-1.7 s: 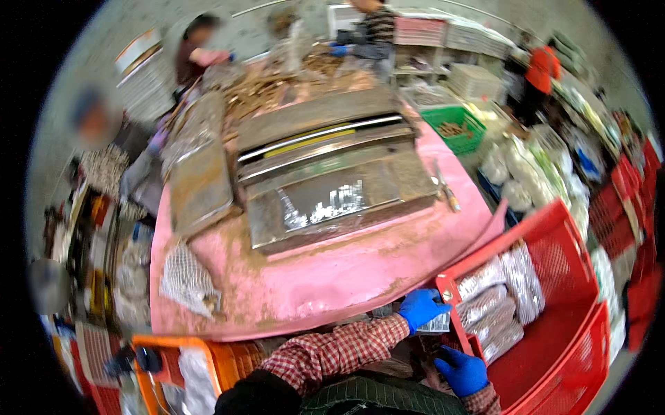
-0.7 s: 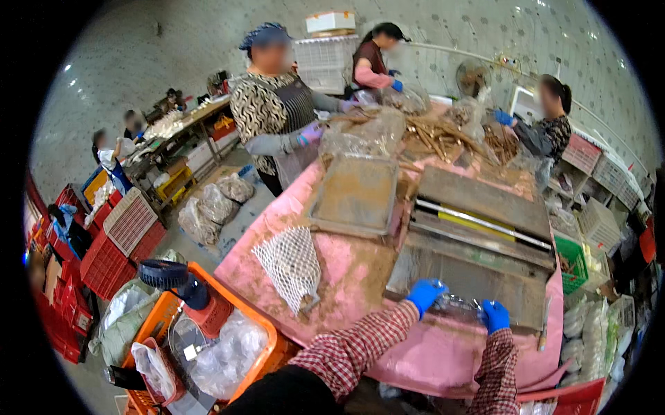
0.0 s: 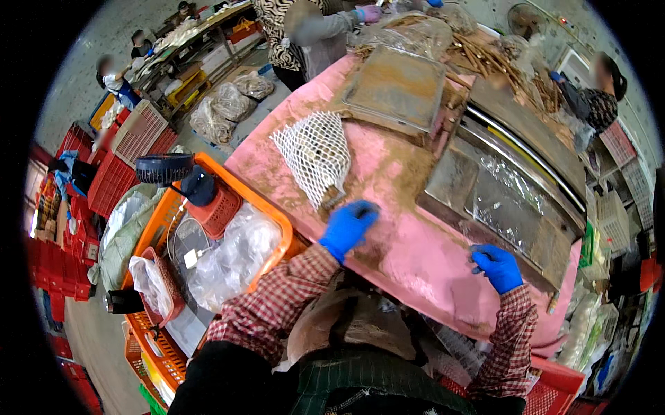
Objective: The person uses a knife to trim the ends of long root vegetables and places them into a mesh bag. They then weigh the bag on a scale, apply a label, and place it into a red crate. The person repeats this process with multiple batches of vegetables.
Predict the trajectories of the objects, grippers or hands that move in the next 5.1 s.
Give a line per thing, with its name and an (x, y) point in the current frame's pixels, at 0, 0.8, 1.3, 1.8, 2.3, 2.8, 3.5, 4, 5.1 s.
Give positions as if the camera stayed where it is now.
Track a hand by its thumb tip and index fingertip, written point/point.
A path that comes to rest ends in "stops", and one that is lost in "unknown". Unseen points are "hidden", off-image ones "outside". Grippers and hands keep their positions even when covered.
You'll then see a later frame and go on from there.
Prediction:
bundle of root vegetables in white foam mesh: (315, 158) (317, 165) (337, 174) (418, 167) (432, 186) (430, 165) (464, 213) (493, 185) (501, 197)
left hand: (373, 216)/(372, 212) (313, 154)/(309, 154) (331, 166)/(332, 164) (392, 198)/(401, 181) (408, 171)/(425, 157) (439, 108)/(442, 123) (456, 198)/(455, 198) (496, 202)/(505, 222) (461, 179)/(460, 171)
right hand: (476, 255)/(473, 250) (326, 156)/(331, 149) (350, 162)/(346, 166) (410, 213)/(426, 170) (421, 214)/(431, 182) (468, 141)/(441, 138) (483, 181)/(462, 187) (504, 191)/(510, 163) (546, 233)/(558, 228)

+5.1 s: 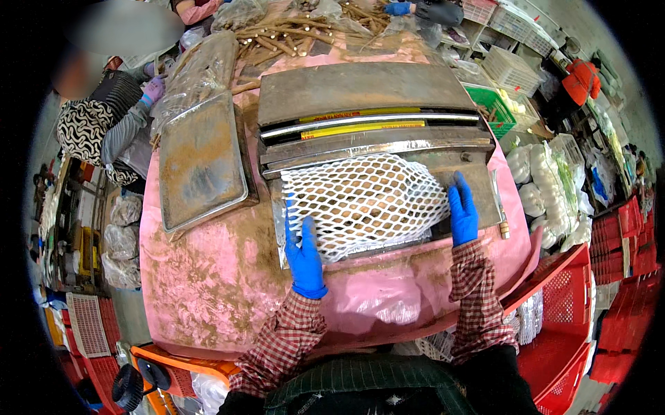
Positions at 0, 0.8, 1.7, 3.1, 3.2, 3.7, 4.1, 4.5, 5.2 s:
bundle of root vegetables in white foam mesh: (364, 204) (356, 202) (354, 205) (344, 185) (343, 185) (361, 335) (376, 315) (364, 300) (374, 339)
clear plastic wrapping film: (379, 254) (379, 254) (352, 290) (370, 232) (371, 234) (377, 249) (381, 237) (379, 221) (383, 236)
left hand: (306, 227)/(302, 213) (278, 235)/(273, 217) (369, 279)/(378, 284) (353, 201)/(359, 179) (353, 201)/(360, 180) (369, 345)/(378, 322) (362, 333)/(368, 293) (372, 302)/(364, 262) (361, 349)/(370, 323)
right hand: (445, 191)/(458, 171) (373, 232)/(353, 191) (364, 223)/(351, 183) (347, 153)/(349, 147) (347, 154)/(347, 149) (363, 304)/(363, 300) (387, 300)/(381, 269) (378, 312)/(367, 265) (385, 333)/(379, 299)

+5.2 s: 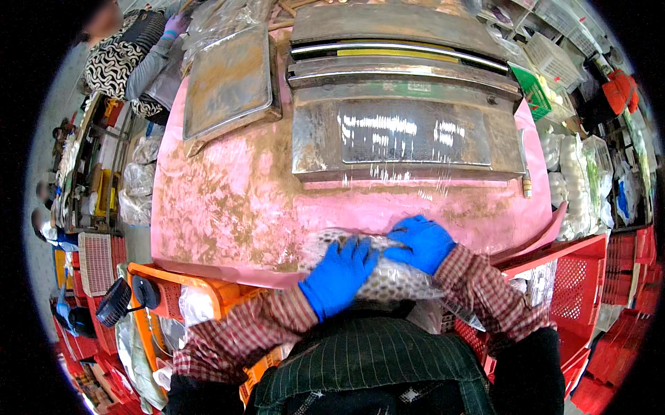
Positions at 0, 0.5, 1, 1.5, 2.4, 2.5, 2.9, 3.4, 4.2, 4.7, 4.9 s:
bundle of root vegetables in white foam mesh: (376, 270) (381, 217) (390, 252) (360, 227) (396, 235) (389, 235) (376, 226) (377, 246) (376, 267) (264, 189) (294, 219)
clear plastic wrapping film: (400, 150) (398, 134) (403, 134) (399, 133) (396, 130) (396, 130) (396, 130) (394, 135) (409, 122) stops
left hand: (361, 278)/(375, 248) (376, 235)/(381, 181) (361, 261)/(379, 232) (377, 222)/(371, 205) (356, 266)/(368, 206) (356, 260)/(368, 202) (363, 247)/(374, 202) (360, 271)/(371, 227) (324, 290)/(347, 246) (270, 272)/(237, 208) (281, 247)/(253, 190)
right hand: (389, 265)/(388, 228) (384, 220)/(385, 184) (378, 220)/(374, 223) (382, 248)/(380, 210) (510, 172)/(509, 162) (432, 209)/(442, 177) (373, 205)/(369, 184) (371, 209)/(372, 206) (377, 205)/(388, 204) (284, 260)/(278, 187) (288, 245)/(287, 189)

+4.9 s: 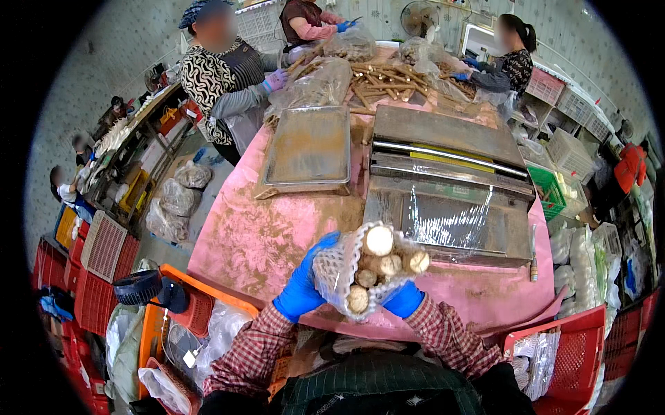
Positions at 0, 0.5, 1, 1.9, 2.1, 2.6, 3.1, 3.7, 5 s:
bundle of root vegetables in white foam mesh: (364, 270) (350, 219) (347, 232) (333, 199) (356, 212) (374, 248) (373, 247) (432, 263) (543, 398)
left hand: (348, 289)/(338, 240) (348, 271)/(324, 221) (303, 215)/(333, 203) (346, 262)/(305, 214) (359, 272)/(325, 223) (346, 269)/(324, 236) (343, 259)/(322, 227) (393, 274)/(399, 263) (547, 391)/(545, 389)
right hand: (356, 287)/(360, 247) (373, 253)/(385, 212) (403, 231)/(394, 215) (432, 226)/(430, 203) (405, 243)/(385, 219) (415, 287)/(400, 277) (414, 288)/(400, 275) (417, 288)/(444, 253) outside

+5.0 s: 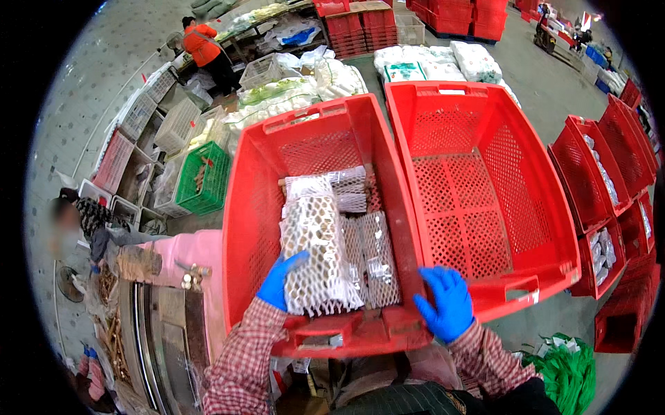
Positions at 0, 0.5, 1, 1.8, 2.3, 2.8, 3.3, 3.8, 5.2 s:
bundle of root vegetables in white foam mesh: (314, 254) (367, 186) (355, 196) (331, 218) stops
clear plastic wrapping film: (179, 365) (179, 365) (179, 365) (179, 365) (179, 365) (186, 371) (197, 379) (172, 369) (172, 369)
left hand: (298, 257)/(307, 246) (375, 207)/(348, 185) (355, 232)/(346, 222) outside (182, 398)/(182, 395) (187, 385)/(191, 382) (244, 401)/(249, 399) outside/(226, 407) (383, 362)/(382, 355)
right hand: (421, 298)/(428, 271) (418, 303)/(419, 277) (425, 289)/(423, 266) (235, 345)/(221, 335) (188, 342)/(177, 327) (192, 352)/(198, 351) (223, 353)/(229, 354) outside (485, 371)/(481, 368)

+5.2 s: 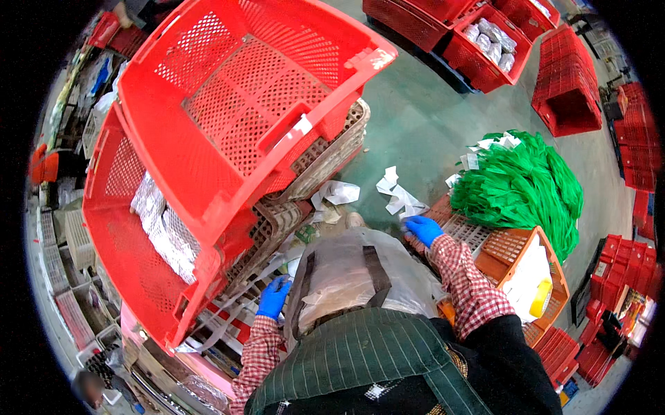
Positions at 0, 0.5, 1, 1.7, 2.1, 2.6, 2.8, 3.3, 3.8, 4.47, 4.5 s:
left hand: (289, 283)/(287, 276) (280, 241)/(282, 246) (341, 188)/(342, 197) (339, 77)/(341, 86) (325, 79)/(328, 88) outside (256, 20)/(261, 25) (178, 65)/(183, 69) (125, 120)/(130, 125) (111, 281)/(118, 291) (116, 288)/(124, 298)
right hand: (408, 223)/(403, 222) (425, 243)/(425, 244) (469, 139)/(468, 142) (402, 31)/(405, 34) (399, 12)/(400, 14) outside outside (185, 31)/(184, 34) (144, 101)/(145, 106) (123, 162)/(126, 162) (121, 165)/(124, 165)

